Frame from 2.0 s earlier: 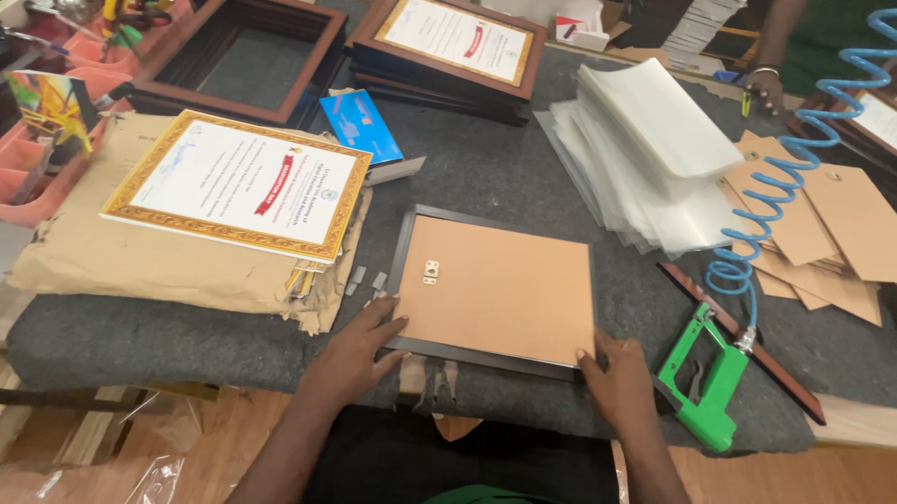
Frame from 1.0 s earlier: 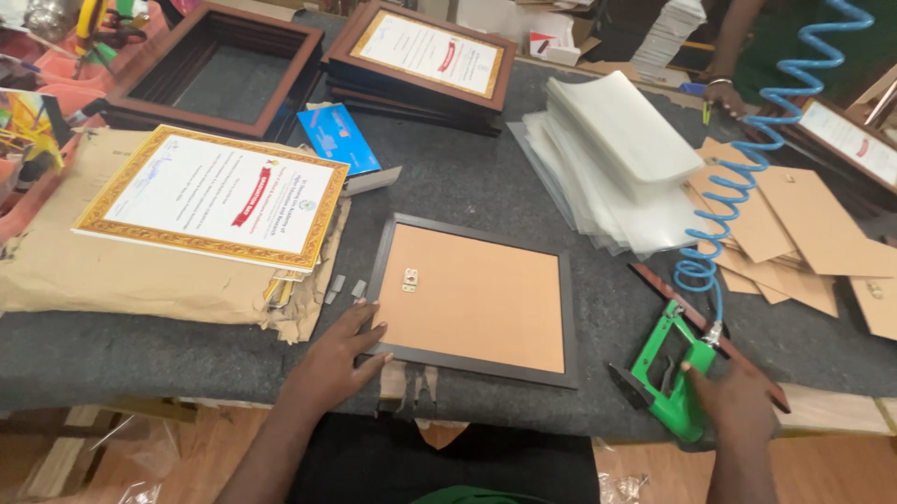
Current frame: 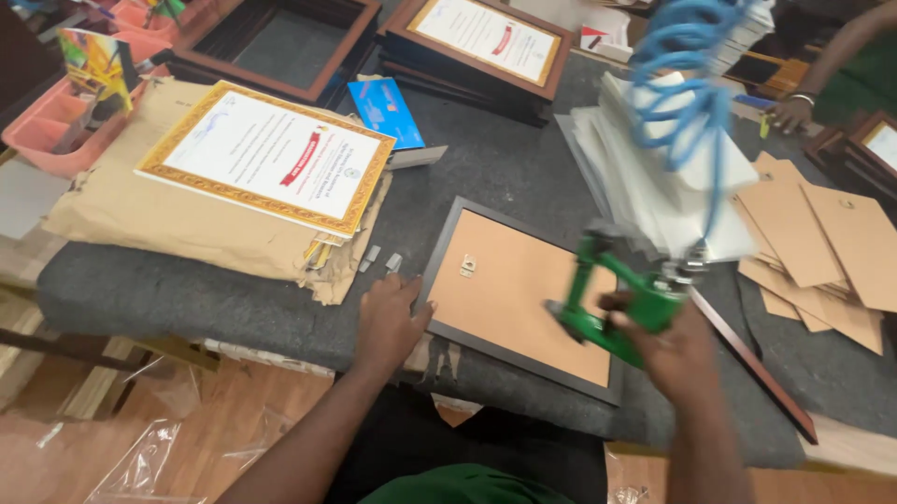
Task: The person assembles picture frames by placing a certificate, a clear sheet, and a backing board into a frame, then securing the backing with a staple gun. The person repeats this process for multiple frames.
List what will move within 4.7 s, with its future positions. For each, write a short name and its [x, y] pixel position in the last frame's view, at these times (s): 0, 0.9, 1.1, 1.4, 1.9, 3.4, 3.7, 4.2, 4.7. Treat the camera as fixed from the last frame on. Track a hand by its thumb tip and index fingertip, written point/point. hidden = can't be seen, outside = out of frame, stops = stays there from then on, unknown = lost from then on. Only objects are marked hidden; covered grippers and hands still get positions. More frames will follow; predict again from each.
wooden picture frame with certificate and backing board: [524, 297] [537, 290] [538, 290] [531, 289] [527, 287] [522, 287] [536, 284] [549, 315] [549, 323]
green pneumatic staple gun: [619, 300] [476, 265] [482, 266] [526, 274] [538, 198] [584, 284] [635, 372] [553, 308] [537, 269]
left hand: [432, 305]/[418, 281] [437, 310]/[426, 284] [437, 308]/[432, 281] [442, 307]/[440, 286] [449, 306]/[439, 288] [456, 258]/[443, 244] [452, 250]/[440, 215] [451, 305]/[448, 285] [463, 312]/[465, 291]
right hand: [616, 320]/[621, 297] [483, 288]/[495, 259] [487, 292]/[500, 264] [528, 285]/[540, 269] [540, 214]/[553, 198] [579, 285]/[604, 268] [634, 379]/[654, 363] [555, 314]/[569, 293] [535, 281]/[550, 258]

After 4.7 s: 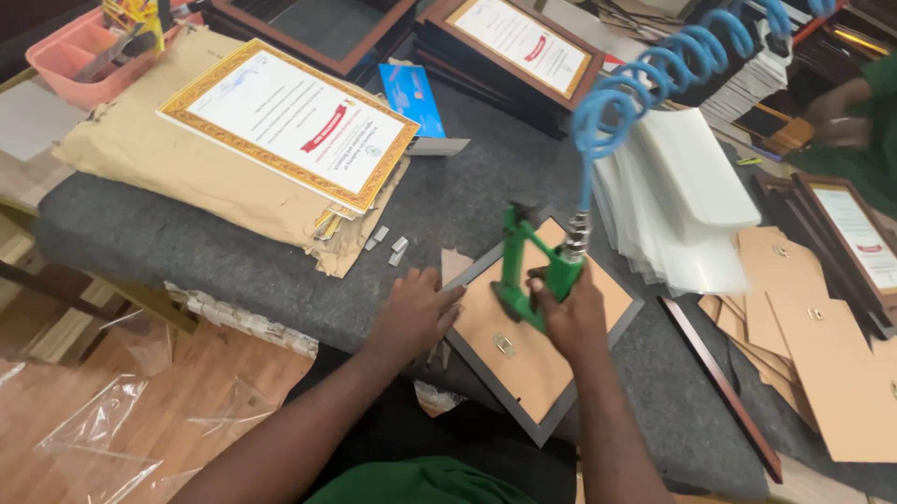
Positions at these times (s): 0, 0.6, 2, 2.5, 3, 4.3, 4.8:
green pneumatic staple gun: [535, 272] [571, 211] hidden hidden [702, 468] [573, 249] [701, 421]
left hand: [454, 308]/[458, 287] [464, 318]/[460, 292] [531, 262]/[531, 242] [561, 245]/[575, 231] [471, 243]/[464, 241] [486, 278]/[478, 271] [509, 241]/[515, 230]
right hand: [530, 284]/[547, 263] [571, 214]/[591, 196] unknown

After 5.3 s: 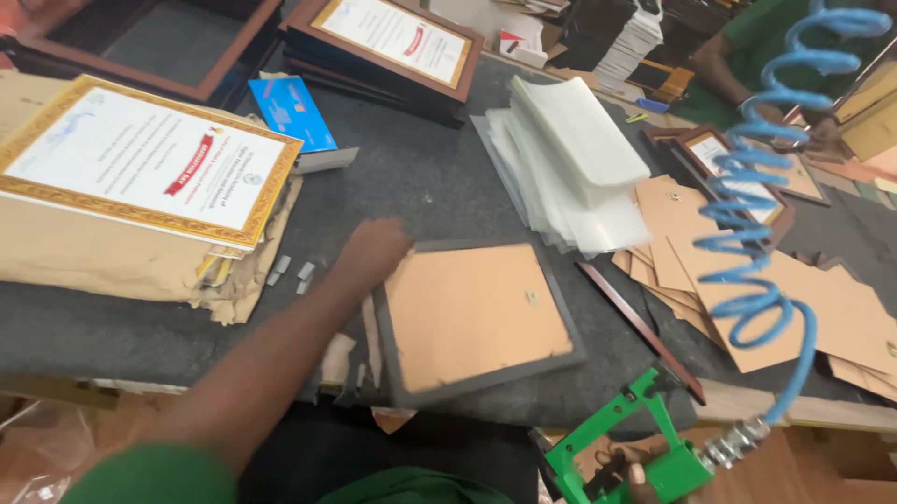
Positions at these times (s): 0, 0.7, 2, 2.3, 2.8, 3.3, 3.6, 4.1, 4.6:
wooden picture frame with certificate and backing board: [476, 316] [480, 337] [480, 335] [453, 340] [447, 357] [441, 355] [440, 363] [450, 333] [402, 327]
green pneumatic staple gun: [552, 358] [424, 304] [633, 340] [643, 355] [620, 341] [615, 359] [621, 331] stops
left hand: [409, 250]/[411, 247] [390, 347]/[388, 313] [440, 298]/[436, 278] [413, 308]/[412, 280] [424, 279]/[426, 254] [420, 281]/[423, 255] [422, 288]/[421, 260] [375, 254]/[406, 256] [398, 328]/[397, 315]

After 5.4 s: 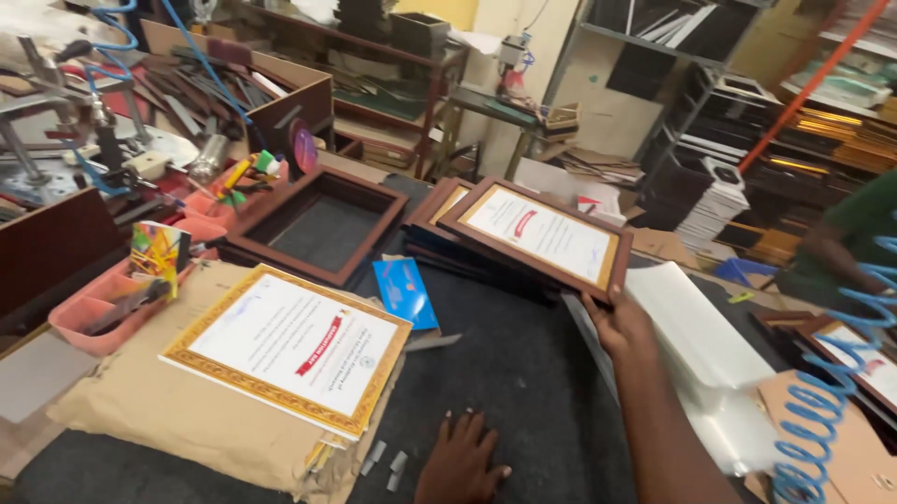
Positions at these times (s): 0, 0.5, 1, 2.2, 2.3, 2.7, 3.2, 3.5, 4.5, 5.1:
wooden picture frame with certificate and backing board: [537, 235] [509, 229] stops
empty wooden picture frame with dark back: [320, 221] [320, 221] [320, 221] [320, 221] [364, 263] [533, 425] [532, 494] [542, 498] stops
clear plastic sheet: hidden hidden hidden hidden hidden hidden hidden [685, 324] [573, 402] outside
left hand: [505, 469]/[489, 435] [518, 470]/[501, 439] [421, 308]/[408, 297] [341, 101]/[341, 85] unknown
right hand: [616, 288]/[607, 281] [562, 412]/[562, 402] unknown

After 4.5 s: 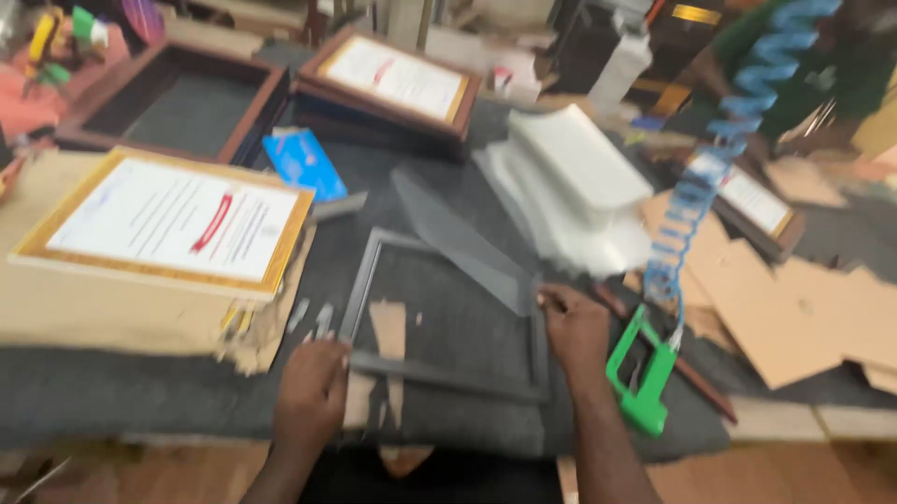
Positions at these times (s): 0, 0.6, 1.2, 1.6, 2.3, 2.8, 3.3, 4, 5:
clear plastic sheet: [469, 245] [413, 356] [410, 353] [415, 355] [414, 355] [413, 354] [422, 355] [440, 353] [436, 361]
left hand: [347, 369]/[347, 355] [462, 453]/[456, 447] [471, 462]/[460, 464] [470, 466]/[458, 464] [477, 455]/[459, 439] [472, 454]/[457, 440] [472, 448]/[457, 433] [471, 440]/[461, 440] [461, 428]/[457, 422]
right hand: [547, 302]/[547, 291] [481, 475]/[480, 450] [480, 470]/[468, 441] [483, 473]/[472, 443] [486, 462]/[475, 438] [483, 465]/[472, 441] [479, 456]/[469, 433] [490, 445]/[485, 429] [505, 428]/[496, 419]

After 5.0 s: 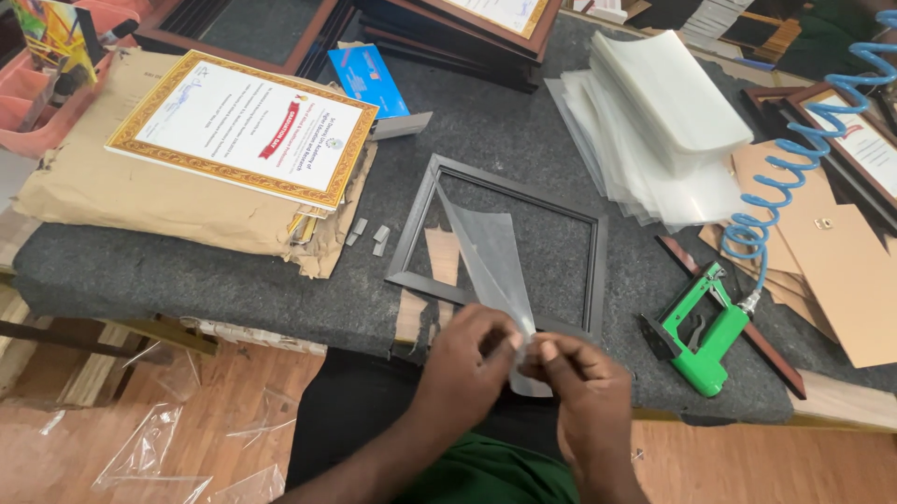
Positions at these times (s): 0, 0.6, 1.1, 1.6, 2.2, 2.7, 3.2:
clear plastic sheet: [491, 273] [689, 311] [644, 271] [561, 313] [521, 289] [519, 297] [523, 299]
left hand: [511, 338]/[507, 333] [139, 271]/[136, 260] unknown
right hand: [552, 347]/[543, 338] outside [880, 294]/[864, 283] [816, 293]/[797, 289] [563, 367]/[564, 359] [532, 385]/[531, 373] [532, 388]/[537, 379]

